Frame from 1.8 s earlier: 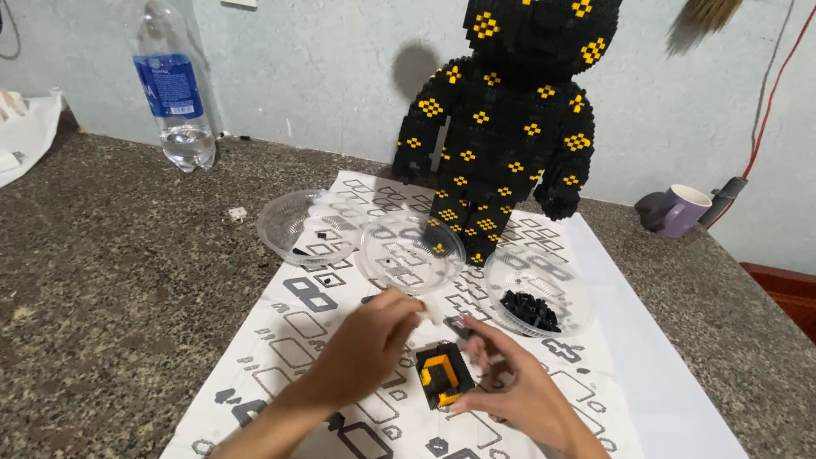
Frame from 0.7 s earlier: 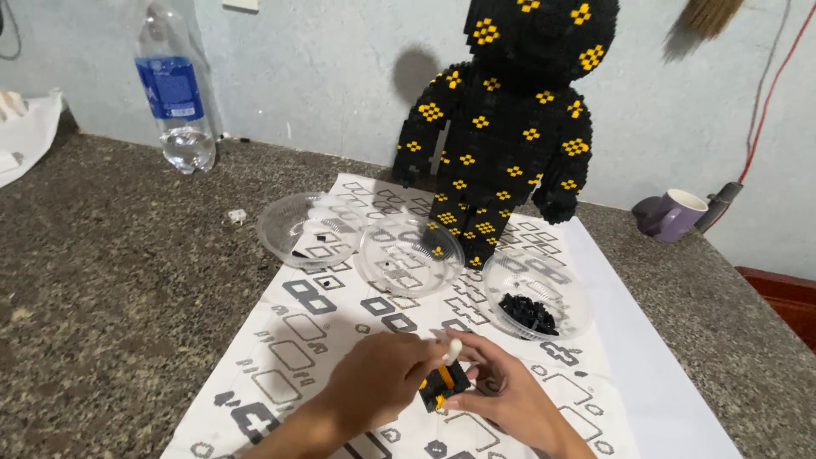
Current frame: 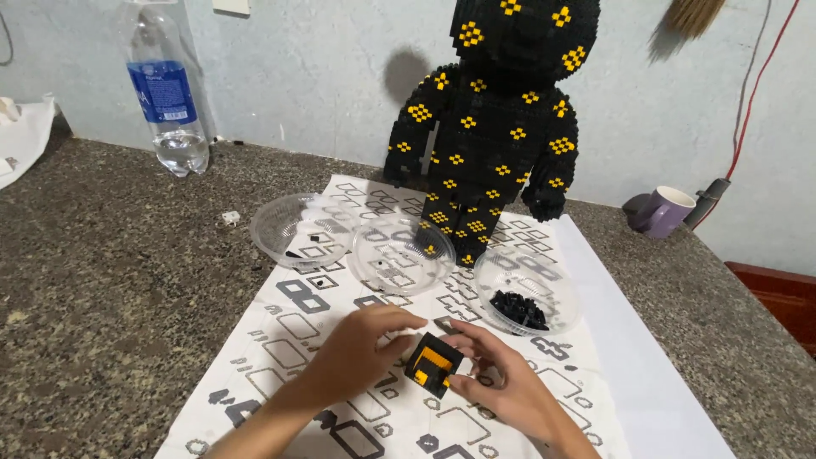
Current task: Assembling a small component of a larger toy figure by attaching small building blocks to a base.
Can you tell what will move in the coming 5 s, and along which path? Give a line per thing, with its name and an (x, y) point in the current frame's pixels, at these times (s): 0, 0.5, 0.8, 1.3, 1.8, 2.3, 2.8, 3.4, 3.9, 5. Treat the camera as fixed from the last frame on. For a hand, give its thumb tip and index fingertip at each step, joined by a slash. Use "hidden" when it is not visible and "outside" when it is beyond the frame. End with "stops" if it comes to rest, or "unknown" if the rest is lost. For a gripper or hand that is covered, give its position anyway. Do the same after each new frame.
small white toy hammer: (377, 348) (331, 347) stops
left hand: (410, 341)/(421, 325) (420, 349)/(425, 345) (424, 349)/(424, 346) (421, 350)/(427, 344) (411, 352)/(426, 341) (416, 353)/(418, 351) (418, 344)/(421, 336) (416, 348)/(420, 339) (419, 396)/(427, 340) (425, 389)/(431, 332)
right hand: (454, 385)/(450, 328) (458, 385)/(452, 327) (457, 383)/(453, 327) (459, 388)/(455, 338) (459, 388)/(449, 343) (461, 388)/(450, 344) (461, 388)/(449, 345) (464, 388)/(451, 344) (464, 382)/(452, 343) (468, 362)/(458, 344)

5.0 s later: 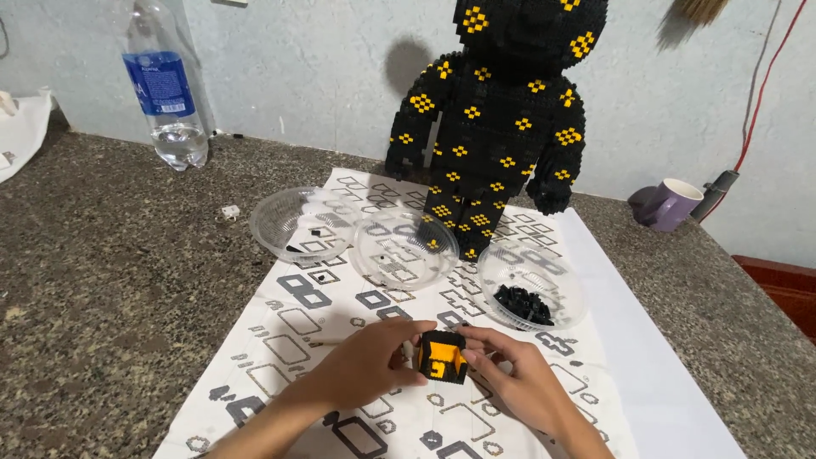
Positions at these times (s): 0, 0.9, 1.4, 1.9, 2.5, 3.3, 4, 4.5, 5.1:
black and yellow block assembly: (441, 357) (441, 364) (434, 371) (446, 374) (448, 374) (448, 388) stops
clear plastic bowl of black blocks: (532, 286) (532, 286) (533, 291) (527, 295) (518, 295) (524, 297) stops
left hand: (423, 383)/(430, 326) (414, 383)/(432, 334) (408, 379)/(432, 340) (424, 395)/(435, 346) (420, 377)/(447, 334) (442, 373)/(451, 328) (446, 375)/(459, 367) (460, 375)/(454, 372) (417, 333)/(419, 328)
right hand: (467, 356)/(458, 338) (516, 320)/(512, 299) (513, 331)/(513, 319) (506, 339)/(508, 322) (505, 341)/(502, 321) (469, 360)/(471, 328) (468, 368)/(464, 327) (475, 375)/(464, 335) (474, 357)/(461, 342)

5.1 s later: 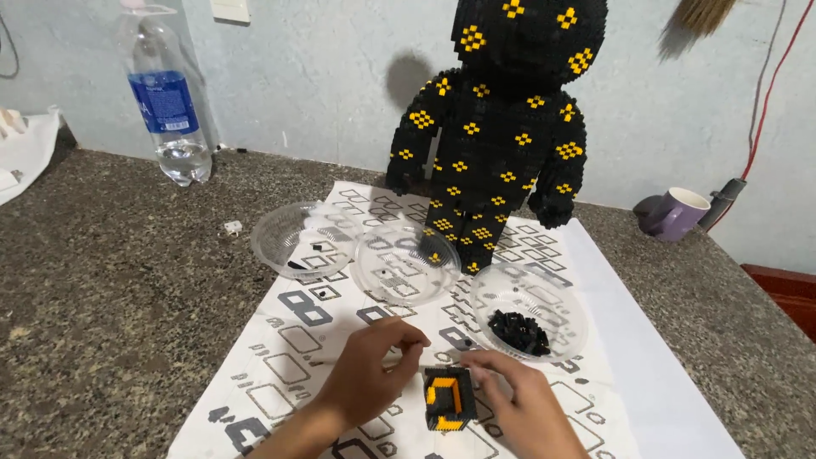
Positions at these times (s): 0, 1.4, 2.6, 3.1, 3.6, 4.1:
left hand: (418, 350)/(420, 345) (429, 370)/(437, 366) (432, 375)/(433, 356) (425, 368)/(433, 342) (435, 367)/(437, 356) (433, 368)/(438, 359)
right hand: (476, 374)/(463, 358) (458, 379)/(450, 368) (463, 385)/(450, 373) (464, 383)/(453, 372) (484, 372)/(470, 354) (467, 378)/(461, 368)

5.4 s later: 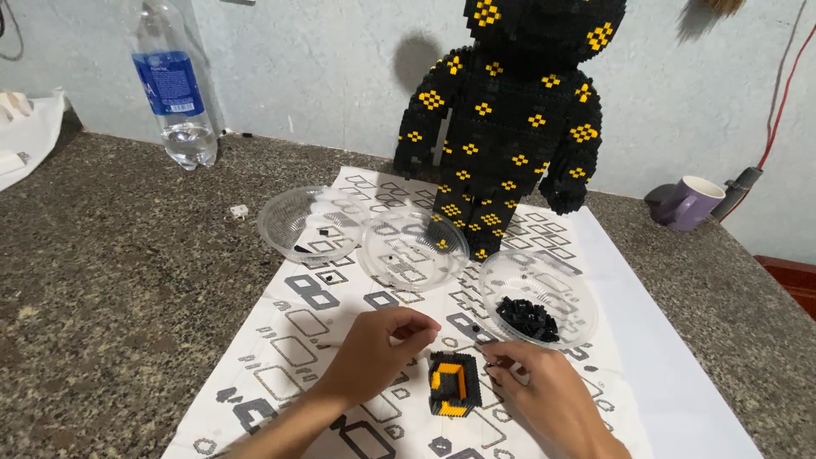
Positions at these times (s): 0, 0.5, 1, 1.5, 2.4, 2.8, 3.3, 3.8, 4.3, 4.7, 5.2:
black and yellow block assembly: (453, 384) (454, 385) (453, 385) (455, 383) (456, 386) (453, 387) (455, 390) (469, 357) (467, 356) (467, 358) (462, 366)
small white toy hammer: (330, 346) (427, 308) (435, 342) (434, 330) (435, 314) (435, 310) (431, 326) hidden hidden hidden hidden
left hand: (432, 335)/(432, 332) (418, 322)/(422, 327) (429, 348)/(435, 338) (418, 328)/(429, 328) (424, 324)/(432, 322) (424, 324)/(433, 320) (421, 332)/(428, 329) (422, 383)/(446, 311) (442, 374)/(455, 325) (449, 382)/(456, 326) (410, 369)/(412, 324)
right hand: (491, 372)/(487, 351) (469, 360)/(465, 355) (474, 368)/(467, 362) (471, 362)/(465, 356) (470, 363)/(465, 361) (460, 393)/(458, 352) (467, 427)/(453, 352) (499, 355)/(468, 336) (498, 356)/(471, 323) (489, 376)/(461, 321) (469, 407)/(454, 333)

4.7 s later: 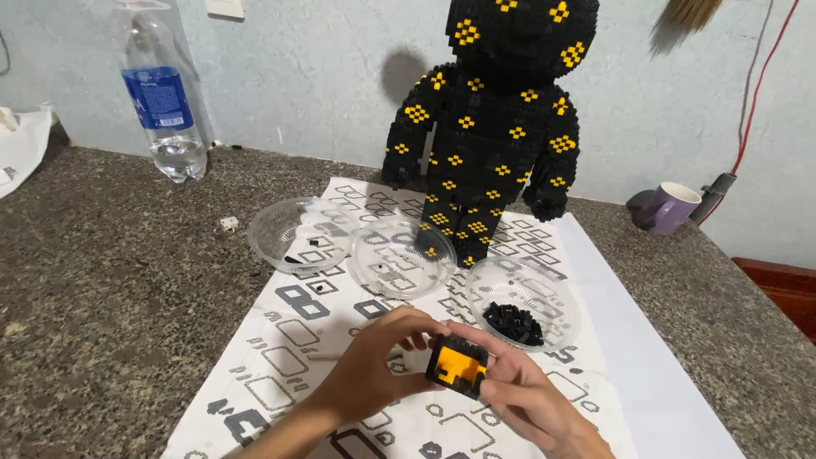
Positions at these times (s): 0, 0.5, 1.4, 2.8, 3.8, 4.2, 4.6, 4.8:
black and yellow block assembly: (456, 366) (451, 374) (432, 384) (428, 373) (436, 392) stops
tiny black block: hidden hidden hidden hidden (465, 339) (451, 375) stops
left hand: (440, 390)/(445, 335) (401, 378)/(403, 334) (418, 365)/(434, 343) (420, 361)/(425, 346) (425, 342)/(428, 337) (443, 384)/(443, 369) (441, 384)/(439, 373) (439, 383)/(437, 377)
right hand: (478, 383)/(451, 329) (460, 414)/(444, 342) (424, 428)/(436, 361) (435, 408)/(438, 332) (486, 374)/(474, 345) (462, 373)/(454, 340) (458, 383)/(452, 347) (461, 379)/(455, 350)

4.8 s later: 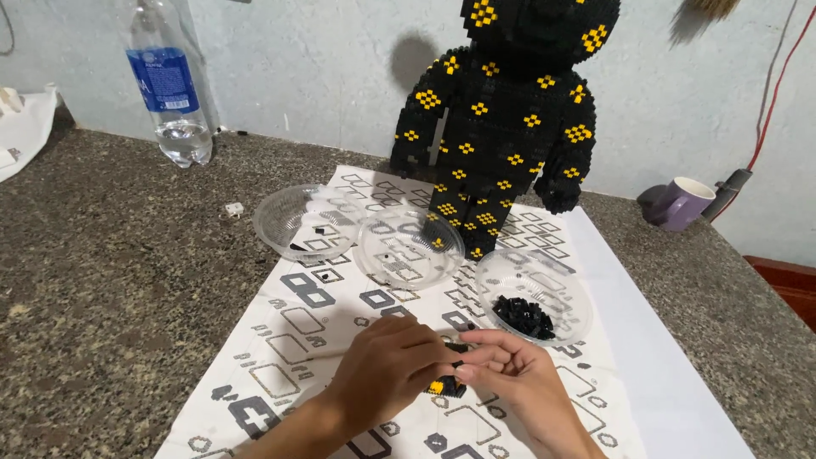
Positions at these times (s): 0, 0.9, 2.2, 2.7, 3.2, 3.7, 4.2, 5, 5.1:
black and yellow block assembly: (446, 382) (446, 382) (446, 382) (446, 382) (446, 382) (446, 382) (445, 365) (443, 361) (438, 364)
left hand: (445, 372)/(444, 365) (444, 387)/(456, 373) (450, 379)/(464, 364) (455, 374)/(457, 366) (418, 314)/(422, 302) (428, 329)/(428, 322) (428, 345)/(430, 338) (428, 342)/(425, 330) (420, 328)/(418, 319)
right hand: (467, 369)/(460, 339) (470, 373)/(461, 349) (470, 376)/(461, 350) (475, 373)/(463, 350) (476, 348)/(462, 344) (476, 352)/(473, 331) (454, 384)/(462, 342) (448, 400)/(459, 339) (450, 401)/(454, 344)

